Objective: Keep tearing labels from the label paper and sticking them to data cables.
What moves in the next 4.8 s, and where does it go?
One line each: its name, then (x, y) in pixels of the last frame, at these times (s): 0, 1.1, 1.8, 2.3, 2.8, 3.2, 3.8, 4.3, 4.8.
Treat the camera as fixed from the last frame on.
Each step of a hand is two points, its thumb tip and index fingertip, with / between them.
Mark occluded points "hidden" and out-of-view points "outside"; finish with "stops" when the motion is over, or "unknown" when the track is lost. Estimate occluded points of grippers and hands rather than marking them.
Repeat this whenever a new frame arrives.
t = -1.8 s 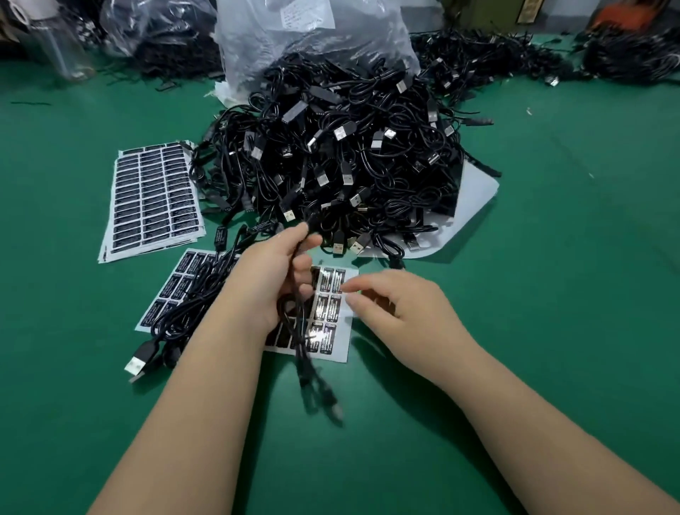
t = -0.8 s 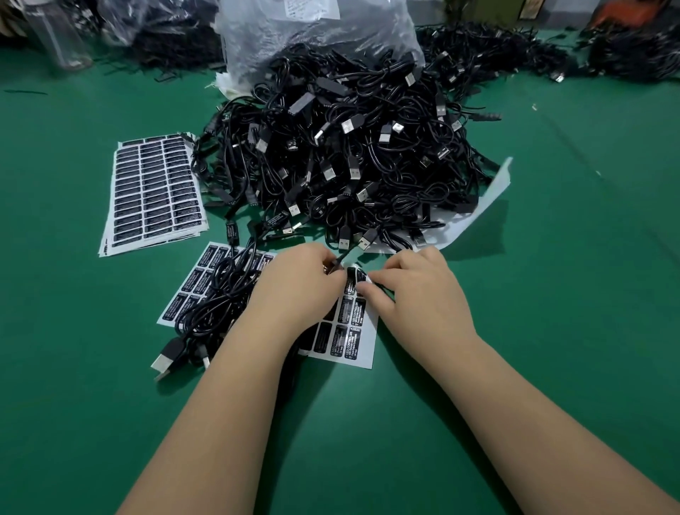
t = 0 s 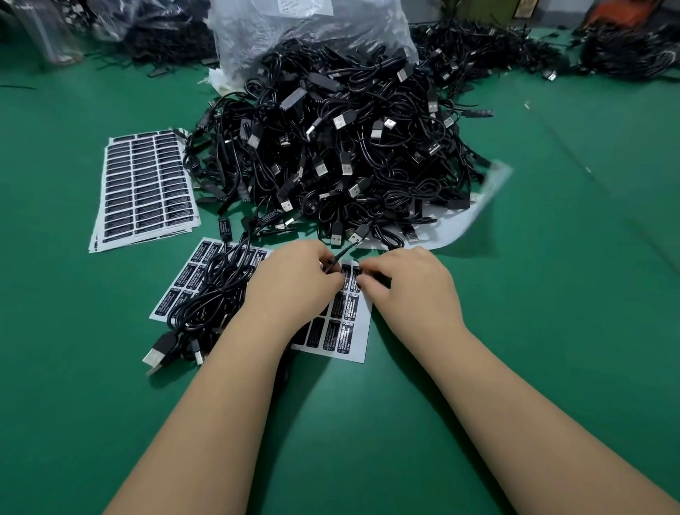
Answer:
black coiled USB cable: (329, 265) (370, 238) (374, 242) (372, 247) (370, 248) (372, 249) (302, 346) (310, 359) (319, 361)
small black printed label: (360, 273) (424, 217) (393, 231) (388, 242) (390, 242) (391, 245) (389, 246) (384, 249) (383, 250)
left hand: (341, 268)/(338, 269) (376, 253)/(391, 237) (376, 250)/(381, 235) (379, 254)/(389, 240) (379, 252)/(385, 234) (381, 253)/(388, 235) (384, 254)/(384, 247) (375, 242)/(388, 254) (375, 245)/(388, 252)
right hand: (359, 266)/(356, 262) (431, 220)/(429, 223) (407, 232)/(404, 236) (395, 236)/(397, 242) (396, 234)/(396, 234) (398, 236)/(397, 243) (397, 238)/(397, 238) (393, 241)/(394, 245) (392, 242)/(394, 250)

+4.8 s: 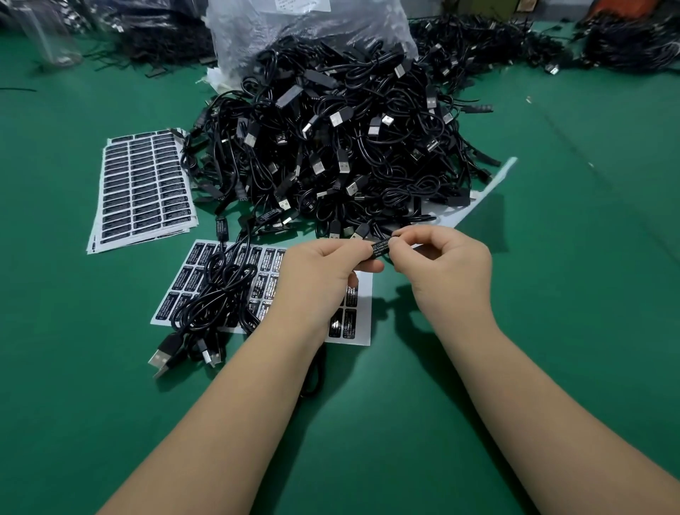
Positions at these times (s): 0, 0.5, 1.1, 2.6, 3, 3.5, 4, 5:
black coiled USB cable: (317, 361) (315, 360) (312, 359) (371, 261) (323, 357) (248, 319) (240, 317) (201, 295)
black coiled USB cable: hidden hidden hidden hidden hidden (395, 229) (393, 237) (320, 310)
small black printed label: (379, 248) (381, 247) (383, 242) (393, 252) (401, 242) hidden hidden hidden
left hand: (372, 243)/(385, 251) (370, 242)/(383, 252) (368, 240)/(379, 255) (384, 257)/(388, 256) (377, 246)/(371, 276) (266, 257)/(220, 226) (249, 245)/(209, 213) (346, 255)/(356, 241)
right hand: (390, 241)/(392, 249) (400, 233)/(432, 227) (371, 253)/(381, 223) (396, 233)/(391, 240) (416, 220)/(400, 215) (409, 230)/(409, 209) (393, 249)/(396, 219) (337, 309)/(340, 343)

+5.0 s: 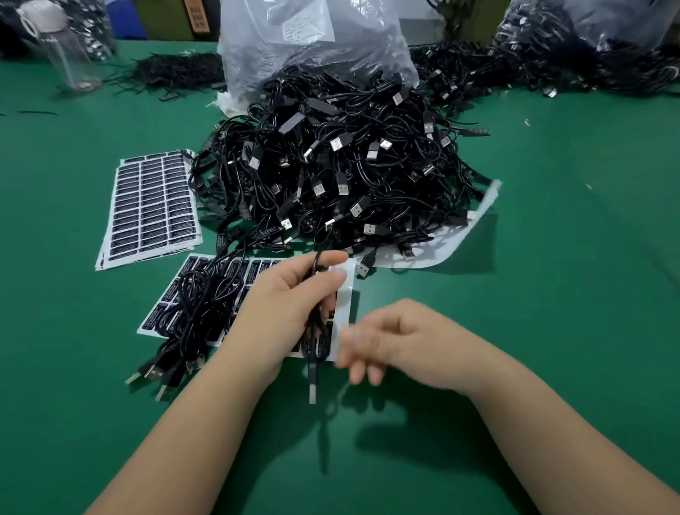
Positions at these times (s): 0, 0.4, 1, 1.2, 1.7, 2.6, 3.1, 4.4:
black coiled USB cable: (316, 329) (331, 357) (297, 364) (289, 366) (268, 378) (282, 378) stops
small black printed label: hidden hidden hidden hidden (334, 289) (334, 289) (337, 288) (361, 252)
left hand: (343, 275)/(352, 262) (382, 297)/(394, 340) (356, 286)/(375, 309) (358, 287)/(369, 310) (302, 272)/(317, 287) (320, 269)/(331, 270) (318, 271)/(331, 270) (336, 279)/(342, 268)
right hand: (331, 329)/(335, 363) (390, 263)/(382, 252) (373, 290)/(363, 251) (361, 281)/(372, 276) (319, 319)/(329, 295) (339, 295)/(345, 293) (338, 296)/(341, 290) (378, 253)/(375, 248)

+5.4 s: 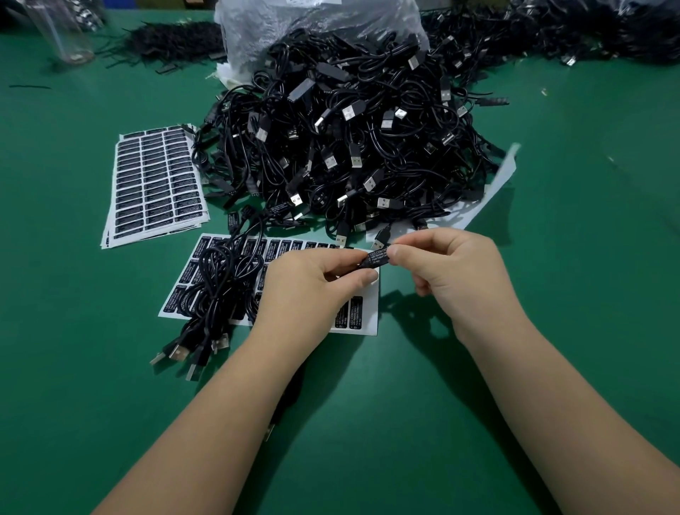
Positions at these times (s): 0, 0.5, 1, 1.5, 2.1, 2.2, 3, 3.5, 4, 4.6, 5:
black coiled USB cable: (297, 374) (299, 373) (298, 371) (301, 365) (301, 365) (300, 365) (301, 359) (301, 359) (300, 362) (301, 381) (302, 379)
left hand: (376, 271)/(379, 252) (375, 269)/(373, 250) (371, 261)/(380, 260) (360, 260)/(370, 260) (360, 259)/(369, 264) (360, 260)/(368, 266) (352, 249)/(363, 251) (362, 250)/(373, 245) (362, 250)/(377, 270) (373, 267)/(364, 289) (367, 258)/(381, 250)
right hand: (385, 247)/(387, 249) (381, 252)/(386, 253) (377, 252)/(384, 255) (374, 250)/(380, 256) (375, 251)/(380, 261) (375, 253)/(380, 261) (384, 247)/(377, 234) (387, 244)/(378, 232) (384, 244)/(375, 231) (396, 238)/(380, 232) (376, 252)/(374, 243)

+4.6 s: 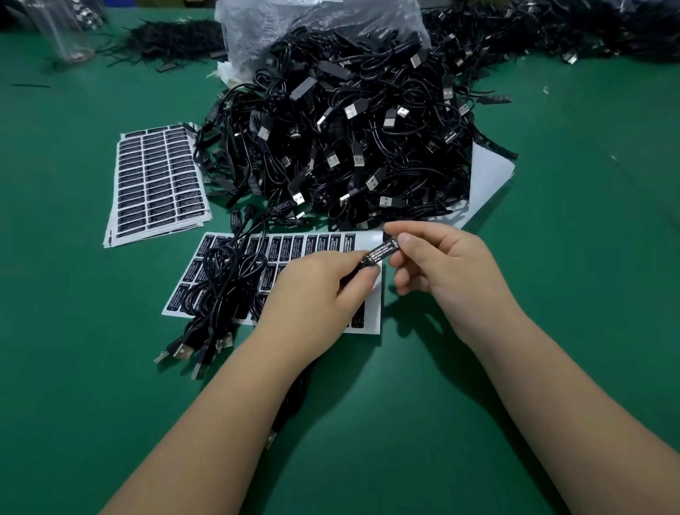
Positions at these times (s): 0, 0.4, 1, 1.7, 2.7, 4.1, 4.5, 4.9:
black coiled USB cable: (304, 380) (305, 377) (307, 373) (336, 356) (315, 372) (315, 368) (312, 367) (253, 285)
left hand: (375, 266)/(366, 288) (370, 257)/(383, 249) (381, 260)/(399, 249) (385, 260)/(397, 239) (376, 255)/(389, 253) (381, 265)/(395, 242) (365, 259)/(381, 242) (252, 189)/(273, 183)
right hand: (399, 237)/(382, 230) (378, 251)/(376, 242) (387, 245)/(385, 229) (389, 237)/(390, 238) (391, 240)/(390, 236) (387, 250)/(380, 239) (399, 233)/(383, 231) (344, 313)/(352, 291)

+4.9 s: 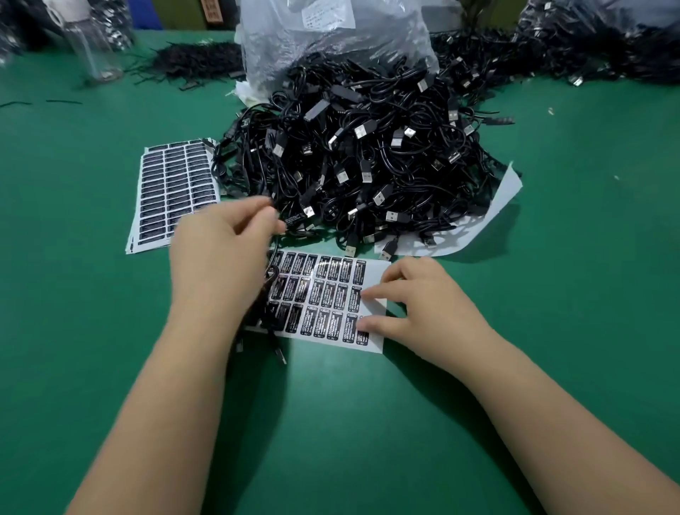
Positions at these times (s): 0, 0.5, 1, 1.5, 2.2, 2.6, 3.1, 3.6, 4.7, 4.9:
black coiled USB cable: (266, 292) (250, 268) (194, 310) stops
black coiled USB cable: hidden hidden hidden hidden hidden (423, 220) (439, 209) (370, 253) (365, 270) (360, 270)
small black printed label: (363, 331) (363, 331) (363, 331) (362, 330) (365, 320) (474, 212) (507, 198) (496, 204) (472, 199) (470, 202)
left hand: (267, 203)/(287, 198) (255, 286)/(229, 226) (339, 263)/(360, 236) (348, 322)/(359, 263) (350, 315)/(356, 261) (404, 245)/(421, 218) (439, 204)/(428, 220) (357, 263)/(380, 245) (405, 265)/(400, 240) (408, 264)/(404, 241)
right hand: (349, 322)/(358, 302) (341, 321)/(352, 317) (343, 313)/(345, 320) (344, 314)/(358, 316) (365, 314)/(374, 314) (476, 212)/(469, 215) (508, 207)/(506, 199) (491, 213)/(502, 203) (418, 242)/(463, 182) (411, 246)/(460, 182)

